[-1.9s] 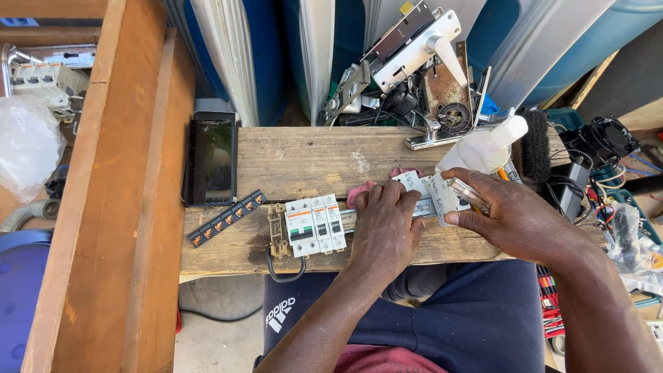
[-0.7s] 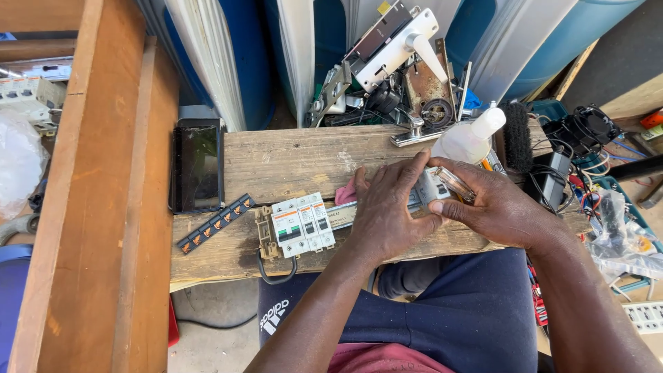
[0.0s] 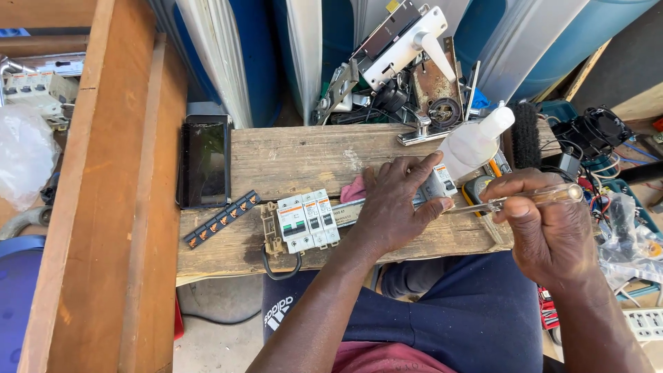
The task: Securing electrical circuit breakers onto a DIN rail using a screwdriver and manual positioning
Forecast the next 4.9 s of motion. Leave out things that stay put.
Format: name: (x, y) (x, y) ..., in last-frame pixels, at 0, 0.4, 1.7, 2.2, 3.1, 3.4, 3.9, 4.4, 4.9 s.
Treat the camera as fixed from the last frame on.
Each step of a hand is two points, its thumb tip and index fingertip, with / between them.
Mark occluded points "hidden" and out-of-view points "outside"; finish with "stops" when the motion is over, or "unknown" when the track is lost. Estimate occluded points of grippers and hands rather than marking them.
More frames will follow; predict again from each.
white single-pole circuit breaker: (439, 183) (440, 184) (430, 186) (430, 186) (377, 197) (367, 201) (345, 203) (337, 211) (338, 210)
clear-handled tester screwdriver: (518, 201) (513, 217) (512, 217) (466, 203) (399, 214) (392, 213) (372, 215) (368, 226) (470, 212)
left hand: (450, 200)/(439, 154) (449, 202)/(439, 154) (440, 220)/(407, 148) (321, 259)/(290, 178) (321, 254)/(299, 191) (321, 253)/(299, 193) (324, 251)/(296, 192) (327, 254)/(304, 192) (335, 257)/(304, 183)
right hand: (517, 200)/(492, 220) (498, 221)/(489, 211) (485, 199)/(476, 191) (434, 211)/(447, 215) (367, 213)/(388, 200) (360, 222)/(380, 203) (342, 219)/(356, 194) (357, 236)/(344, 197) (442, 188)/(445, 197)

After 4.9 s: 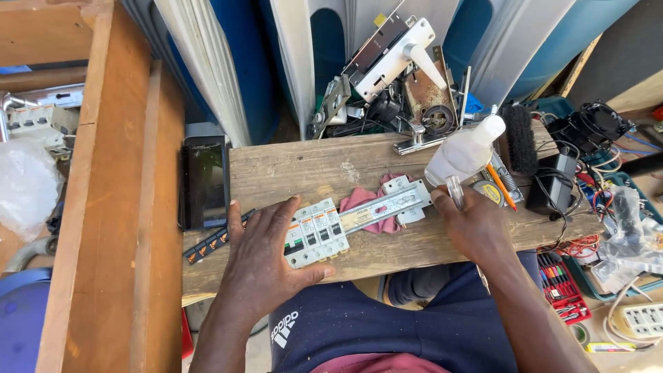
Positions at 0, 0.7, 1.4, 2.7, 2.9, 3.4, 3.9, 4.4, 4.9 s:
white single-pole circuit breaker: (404, 200) (404, 200) (444, 197) (426, 208) (424, 206) (433, 208) stops
clear-handled tester screwdriver: (464, 220) (459, 235) (484, 203) (464, 206) (470, 218) (515, 217) (501, 221) (496, 215) (509, 219)
left hand: (332, 272)/(298, 201) (357, 218)/(361, 202) (353, 224)/(353, 208) (368, 230)/(365, 217) (407, 226)/(397, 184) (444, 219)/(435, 179) (443, 217)/(434, 177) (442, 217)/(434, 177) (427, 222)/(431, 178)
right hand: (435, 197)/(439, 205) (422, 204)/(436, 207) (462, 200)/(465, 173) (436, 212)/(434, 188) (435, 208)/(432, 195) (543, 203)/(518, 187) (506, 226)/(496, 209) (505, 217)/(488, 204) (476, 195)/(469, 194)

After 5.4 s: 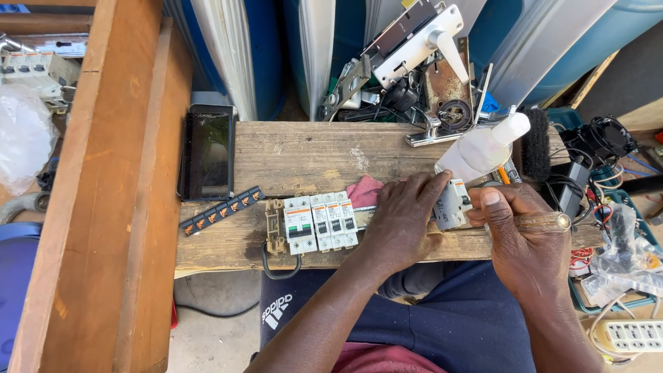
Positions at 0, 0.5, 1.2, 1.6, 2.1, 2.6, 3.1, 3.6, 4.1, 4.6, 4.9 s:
white single-pole circuit breaker: (453, 204) (450, 206) (452, 207) (449, 207) (451, 209) (451, 208) (449, 200) (435, 195) (416, 197) (374, 209) (371, 211)
clear-handled tester screwdriver: (523, 223) (541, 241) (487, 272) (472, 274) (475, 273) (496, 270) (481, 225) (471, 229) (446, 225) (395, 239) (391, 241)
left hand: (436, 235)/(447, 174) (441, 240)/(444, 179) (433, 231)/(444, 178) (429, 226)/(444, 178) (424, 230)/(441, 171) (431, 226)/(436, 165) (422, 222)/(411, 197) (417, 217)/(412, 177) (400, 257)/(412, 189) (321, 243)/(316, 196) (322, 241)/(315, 198)
right hand: (489, 193)/(472, 195) (543, 205)/(524, 201) (455, 231)/(450, 245) (454, 233)/(445, 240) (453, 237)/(449, 255) (457, 236)/(457, 248) (439, 219)/(455, 227) (430, 219)/(440, 212) (417, 222)/(426, 220) (369, 239)/(382, 230) (366, 242)/(377, 228)

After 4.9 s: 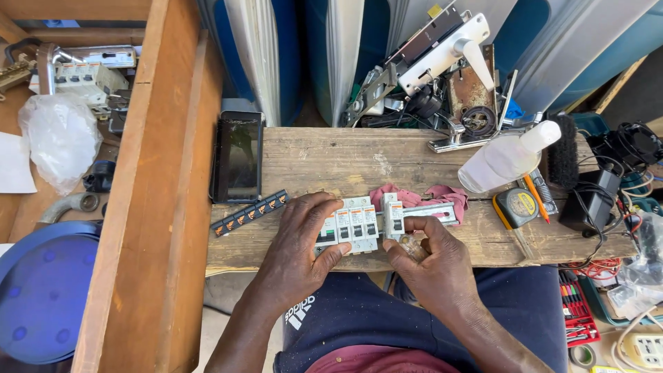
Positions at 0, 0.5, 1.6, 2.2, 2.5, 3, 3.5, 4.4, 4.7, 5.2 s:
metal DIN rail with a block of white breakers: (352, 226) (353, 226) (353, 224) (350, 223) (352, 225) (352, 222) (357, 217) (344, 194) stops
white single-pole circuit breaker: (370, 223) (367, 223) (366, 223) (363, 222) (366, 224) (365, 221) (368, 211) (354, 183) stops
white single-pole circuit breaker: (394, 218) (380, 222) (380, 221) (378, 220) (380, 222) (380, 219) (383, 207) (366, 174) stops
clear-handled tester screwdriver: (413, 248) (408, 243) (400, 227) (395, 230) (396, 232) (400, 227) (404, 217) (396, 173) (392, 165) (393, 158)
left hand: (348, 246)/(340, 204) (352, 252)/(343, 199) (347, 258)/(351, 195) (353, 260)/(351, 193) (355, 256)/(353, 195) (356, 259)/(355, 190) (391, 210)/(376, 175) (362, 166)/(361, 146) (361, 156)/(363, 152) (360, 154)/(364, 155)
right hand: (389, 248)/(399, 235) (394, 248)/(383, 213) (382, 251)/(386, 204) (369, 252)/(387, 214) (372, 251)/(389, 216) (385, 246)/(386, 206) (389, 233)/(384, 193) (384, 182)/(378, 178) (379, 174)/(374, 176) (377, 176)/(372, 173)

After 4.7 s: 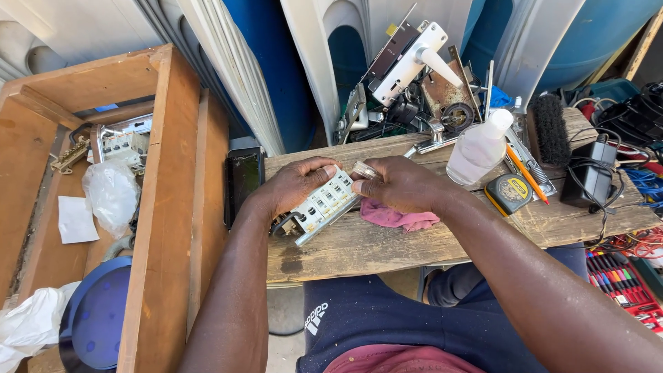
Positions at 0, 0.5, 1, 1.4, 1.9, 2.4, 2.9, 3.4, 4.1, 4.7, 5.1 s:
metal DIN rail with a block of white breakers: (326, 204) (328, 203) (326, 204) (327, 199) (325, 199) (329, 203) (330, 212) (345, 206) (346, 203) (348, 196) (352, 193)
white single-pole circuit breaker: (344, 184) (346, 182) (340, 181) (347, 175) (344, 175) (342, 177) (321, 187) (322, 194) (323, 195) (328, 186) (330, 181)
clear-handled tester screwdriver: (369, 173) (368, 167) (362, 164) (358, 170) (350, 174) (385, 193) (366, 201) (368, 166) (368, 156) (362, 161) (362, 156)
left hand: (337, 170)/(344, 166) (335, 169)/(345, 168) (331, 166)/(339, 170) (330, 168)/(337, 174) (328, 166)/(336, 169) (328, 173)/(338, 173) (306, 188)/(309, 183) (315, 204)/(310, 209) (314, 223)/(314, 213) (351, 219)/(313, 196) (355, 210)/(313, 186)
right hand: (356, 183)/(356, 185) (355, 185)/(354, 183) (348, 186)/(355, 180) (327, 189)/(348, 174) (327, 189)/(346, 168) (368, 198)/(366, 192) (348, 203)/(364, 192) (354, 184)/(355, 186) (350, 176)/(352, 188) (338, 183)/(362, 168) (338, 178)/(354, 153)

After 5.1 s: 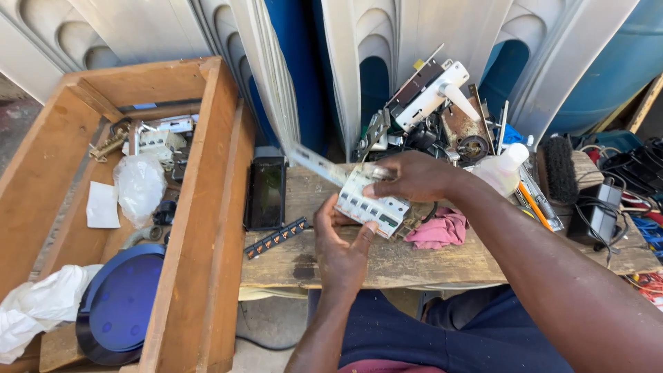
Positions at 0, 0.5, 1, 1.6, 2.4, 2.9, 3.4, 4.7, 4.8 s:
white single-pole circuit breaker: (358, 199) (354, 188) (355, 184) (356, 184) (363, 195) hidden hidden (382, 210) (382, 210)
white single-pole circuit breaker: (349, 193) (349, 178) (351, 174) (352, 174) (368, 186) (393, 205) stops
clear-handled tester screwdriver: (381, 173) (387, 178) (388, 177) (389, 178) (414, 217) (448, 231) (429, 210) (416, 214) (414, 214)
left hand: (371, 222)/(333, 196) (356, 213)/(342, 188) (352, 203)/(337, 191) (336, 183)/(336, 179) (373, 193)/(350, 167) (406, 227)/(394, 201) (406, 239)/(394, 201) (375, 245)/(368, 187) (376, 241)/(367, 188)
right hand: (359, 190)/(372, 170) (358, 191)/(363, 181) (364, 185)/(366, 187) (363, 188)/(366, 192) (381, 217)/(377, 207) (414, 216)/(409, 212) (403, 230)/(398, 198) (394, 236)/(403, 193) (392, 234)/(401, 188)

